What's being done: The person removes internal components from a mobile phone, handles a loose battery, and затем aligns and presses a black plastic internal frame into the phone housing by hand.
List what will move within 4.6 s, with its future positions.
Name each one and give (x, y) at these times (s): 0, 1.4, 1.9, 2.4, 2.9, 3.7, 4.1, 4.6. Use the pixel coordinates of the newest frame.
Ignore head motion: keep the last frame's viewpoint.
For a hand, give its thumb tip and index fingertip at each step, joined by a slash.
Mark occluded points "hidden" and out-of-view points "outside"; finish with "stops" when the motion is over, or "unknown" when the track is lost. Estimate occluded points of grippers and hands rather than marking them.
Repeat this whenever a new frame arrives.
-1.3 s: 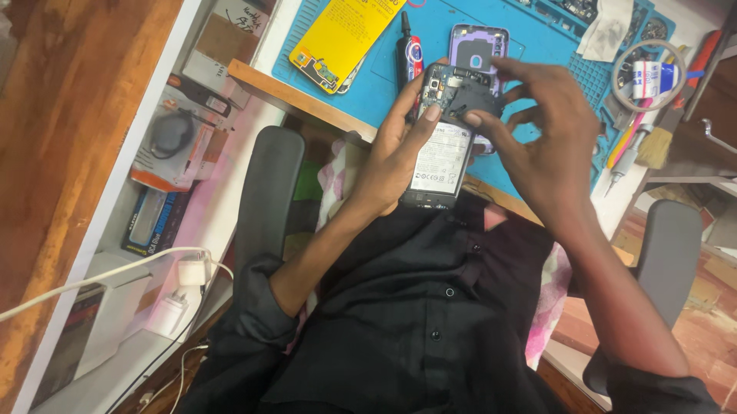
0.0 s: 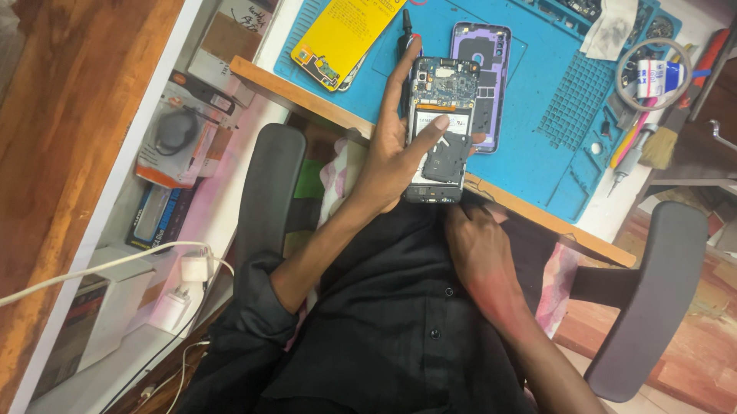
opened phone with exposed battery and board: (440, 130) (434, 122) (437, 122) (474, 180) (472, 236) (471, 249) stops
black plastic internal frame: (446, 158) (457, 142) (463, 153) (513, 180) (501, 224) (503, 241) stops
left hand: (448, 126)/(419, 45) (430, 130)/(452, 80) (421, 114)/(405, 50) (464, 155)/(482, 105) (460, 215)/(477, 177) (459, 236)/(480, 197) (460, 239)/(484, 214) (459, 245)/(481, 228)
right hand: (453, 224)/(455, 222) (441, 156)/(453, 137) (442, 155)/(476, 128) (492, 187)/(505, 163) (484, 235)/(492, 211) (483, 253)/(491, 224) (485, 258)/(490, 236) (487, 261)/(493, 237)

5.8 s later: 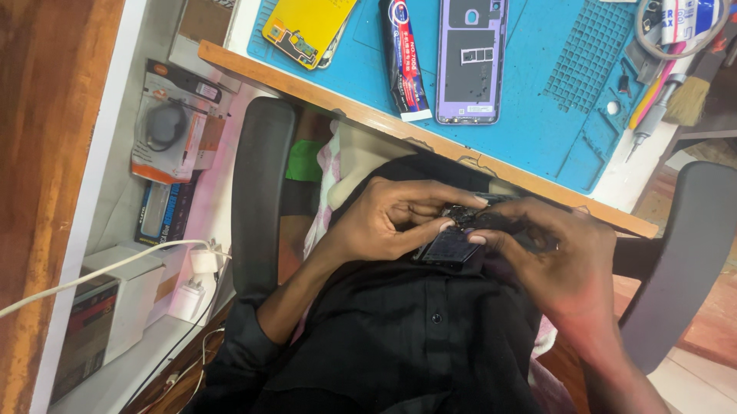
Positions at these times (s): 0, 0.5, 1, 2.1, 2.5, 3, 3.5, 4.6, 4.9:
opened phone with exposed battery and board: (458, 231) (462, 232) (459, 217) (516, 43) (516, 43) (519, 43) (524, 45) stops
black plastic internal frame: (495, 223) (495, 227) (506, 215) (564, 1) (558, 2) (561, 7) (571, 8) (570, 23) (569, 24)
left hand: (448, 225)/(476, 193) (444, 227)/(471, 184) (452, 200)/(469, 159) (510, 18)/outside (513, 24)/outside (513, 29)/outside (512, 37)/outside (506, 51)/outside (504, 53)/outside
right hand: (476, 238)/(489, 216) (476, 244)/(499, 216) (485, 229)/(502, 196) (548, 21)/outside (542, 24)/outside (545, 31)/outside (549, 34)/outside (561, 41)/(574, 9) (555, 45)/(566, 15)

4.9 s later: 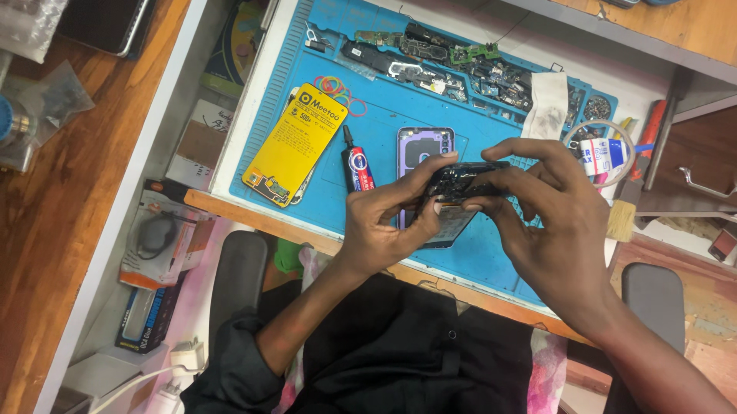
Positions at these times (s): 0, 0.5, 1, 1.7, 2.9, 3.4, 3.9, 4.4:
right hand: (477, 201)/(480, 183) (472, 205)/(475, 186) (467, 210)/(471, 188) (464, 210)/(462, 186) (472, 208)/(473, 184) (470, 208)/(474, 186) (466, 209)/(470, 191) (463, 210)/(470, 190)

